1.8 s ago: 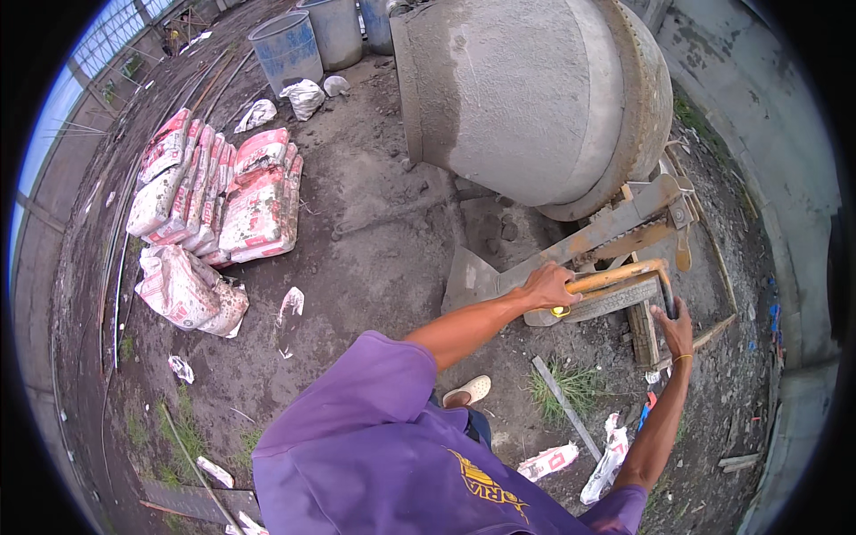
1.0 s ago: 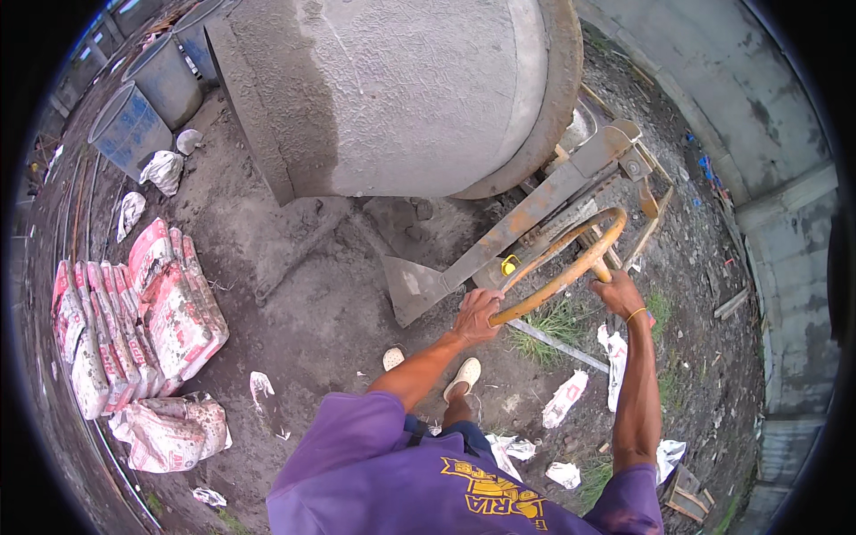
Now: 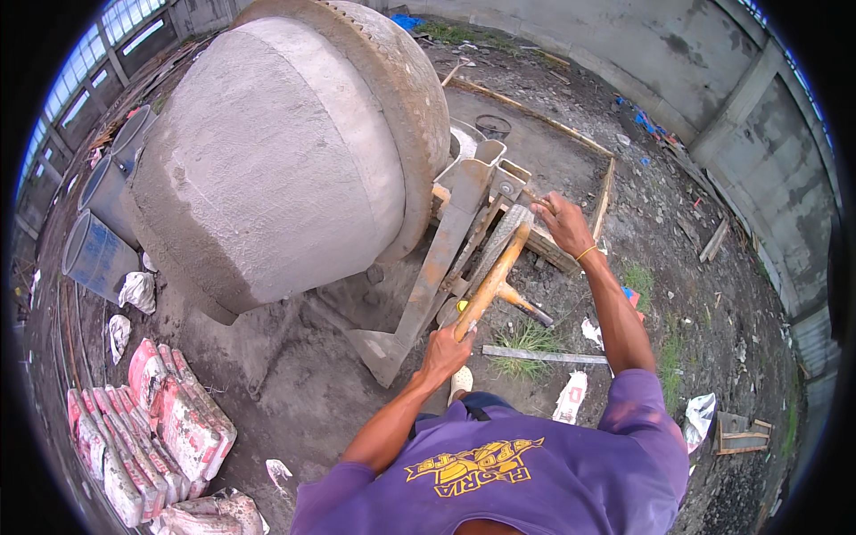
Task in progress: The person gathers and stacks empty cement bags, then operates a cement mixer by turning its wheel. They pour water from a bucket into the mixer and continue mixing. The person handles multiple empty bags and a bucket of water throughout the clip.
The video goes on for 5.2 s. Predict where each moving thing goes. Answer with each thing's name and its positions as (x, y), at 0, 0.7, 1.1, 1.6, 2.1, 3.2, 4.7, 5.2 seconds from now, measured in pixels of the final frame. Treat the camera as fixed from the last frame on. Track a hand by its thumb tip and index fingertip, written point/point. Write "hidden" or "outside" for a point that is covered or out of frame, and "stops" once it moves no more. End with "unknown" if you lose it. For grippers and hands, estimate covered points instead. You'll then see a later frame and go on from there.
yellow mixer handwheel: (492, 278) (496, 276) (495, 279) (503, 280) (490, 296) (486, 302) (447, 271) (431, 266)
grey cement mixer drum: (288, 160) (296, 174) (277, 175) (298, 143) (293, 150) (300, 165) (292, 179) (298, 187)
left hand: (476, 329)/(465, 327) (481, 325)/(473, 321) (484, 323)/(476, 317) (295, 460)/(297, 458) (265, 527)/(271, 526) (432, 378)/(444, 376) (550, 505)/(553, 502) (635, 453)/(635, 451)
right hand: (531, 206)/(545, 206) (553, 224)/(552, 223) (515, 289)/(525, 291) (554, 253)/(570, 255) (527, 302)/(550, 293) (534, 269)/(549, 269) (499, 255)/(508, 251) (492, 251)/(499, 257)

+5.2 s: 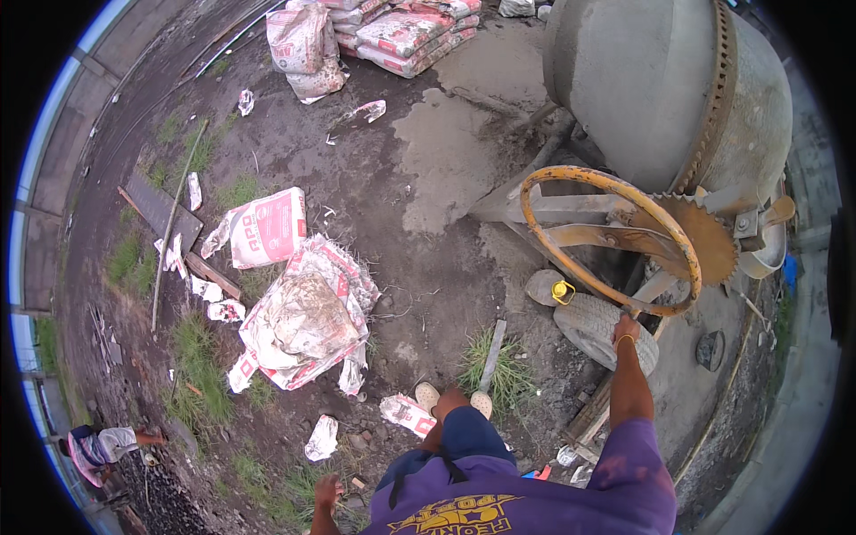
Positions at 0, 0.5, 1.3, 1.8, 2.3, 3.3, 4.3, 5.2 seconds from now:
yellow mixer handwheel: (610, 241) (604, 237) (619, 241) (629, 258) (608, 270) (612, 246) (595, 263) (600, 240)
grey cement mixer drum: (666, 96) (660, 102) (655, 114) (660, 132) (666, 115) (660, 106) (661, 121) (675, 110)
left hand: (338, 475)/(340, 477) (336, 449)/(335, 448) (540, 182)/(530, 176) (599, 206)/(589, 194) (340, 303)/(330, 288) (529, 205)/(518, 177) (484, 222)/(475, 177) (277, 256)/(275, 260)
right hand: (624, 313)/(618, 321) (620, 311)/(614, 320) (608, 317)/(608, 327) (562, 306)/(568, 314) (557, 324)/(589, 336) (720, 312)/(700, 302) (676, 322)/(671, 315) (496, 220)/(500, 226)

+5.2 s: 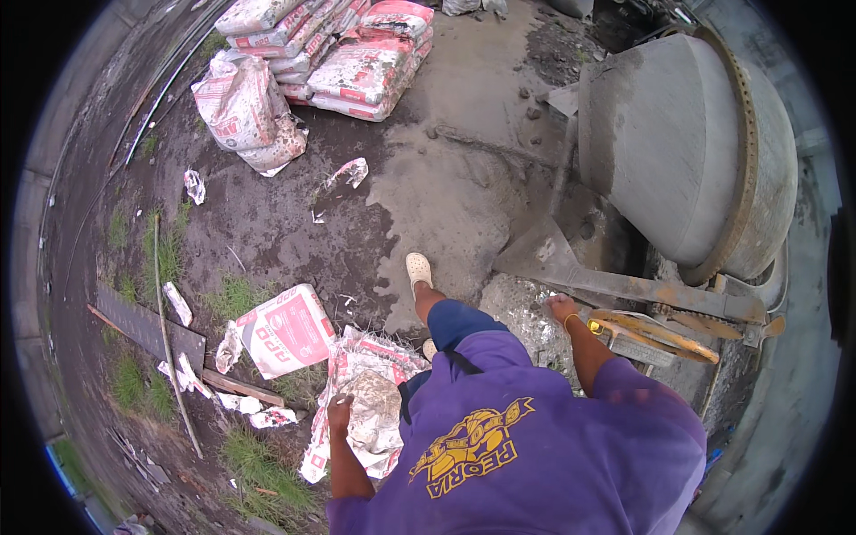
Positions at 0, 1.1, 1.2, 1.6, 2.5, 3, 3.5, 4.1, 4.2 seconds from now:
left hand: (351, 396)/(346, 396) (222, 280)/(222, 285) (204, 265)/(205, 269) (151, 212)/(146, 210) (128, 216)/(131, 221) (144, 76)/(143, 80) (147, 95)/(149, 96) outside outside
right hand: (546, 301)/(549, 304) (409, 167)/(420, 171) (405, 184)/(417, 188) (297, 104)/(303, 101) (216, 106)/(223, 106) (211, 92)/(214, 94) (227, 45)/(229, 46) (241, 26)/(242, 31) (242, 30)/(242, 35)

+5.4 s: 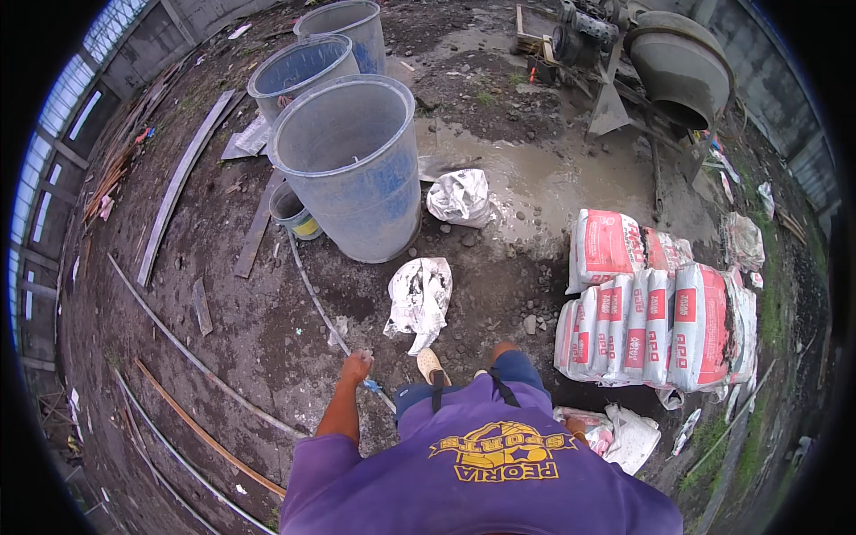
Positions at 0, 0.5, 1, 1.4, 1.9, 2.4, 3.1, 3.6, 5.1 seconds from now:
left hand: (372, 359)/(367, 357) (426, 222)/(421, 221) (448, 205)/(443, 206) (470, 129)/(465, 130) (462, 63)/(454, 62) (422, 49)/(414, 48) (344, 55)/(332, 59) (334, 70)/(326, 80) (343, 64)/(339, 71)
right hand: (562, 414)/(561, 417) (580, 327)/(577, 329) (603, 191)/(603, 194) (600, 172)/(602, 176) (563, 125)/(566, 131) (462, 18)/(469, 23) (363, 17)/(359, 12) (360, 20)/(357, 18) (314, 127)/(323, 130)

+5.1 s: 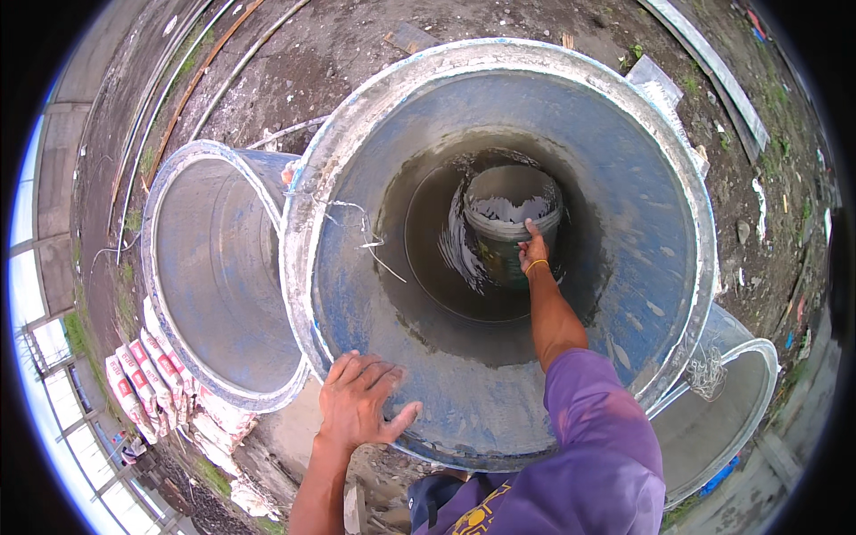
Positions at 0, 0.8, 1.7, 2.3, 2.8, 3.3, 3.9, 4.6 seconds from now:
green bucket with yellow label: (512, 217) (476, 272) (494, 530) outside outside outside (212, 482) outside
left hand: (414, 402)/(398, 377) (424, 391)/(406, 359) (530, 530)/(456, 527) outside outside outside (207, 491)/(216, 488) outside
right hand: (529, 219)/(526, 232) (502, 250)/(516, 263) (746, 513)/(831, 323) outside (310, 510)/(334, 489) (280, 482)/(295, 481) (215, 448)/(224, 430) (262, 520)/(263, 502)

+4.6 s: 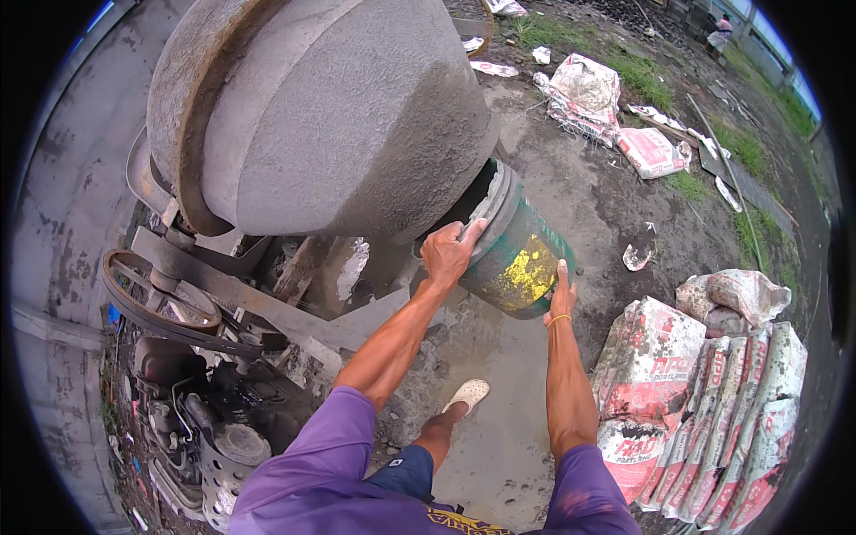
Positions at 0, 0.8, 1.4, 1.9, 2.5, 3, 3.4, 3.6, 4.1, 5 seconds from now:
green bucket with yellow label: (508, 243) outside outside outside outside outside hidden hidden hidden hidden
left hand: (482, 221)/(453, 245) outside outside outside unknown
right hand: (560, 260)/(566, 279) outside outside outside outside outside unknown

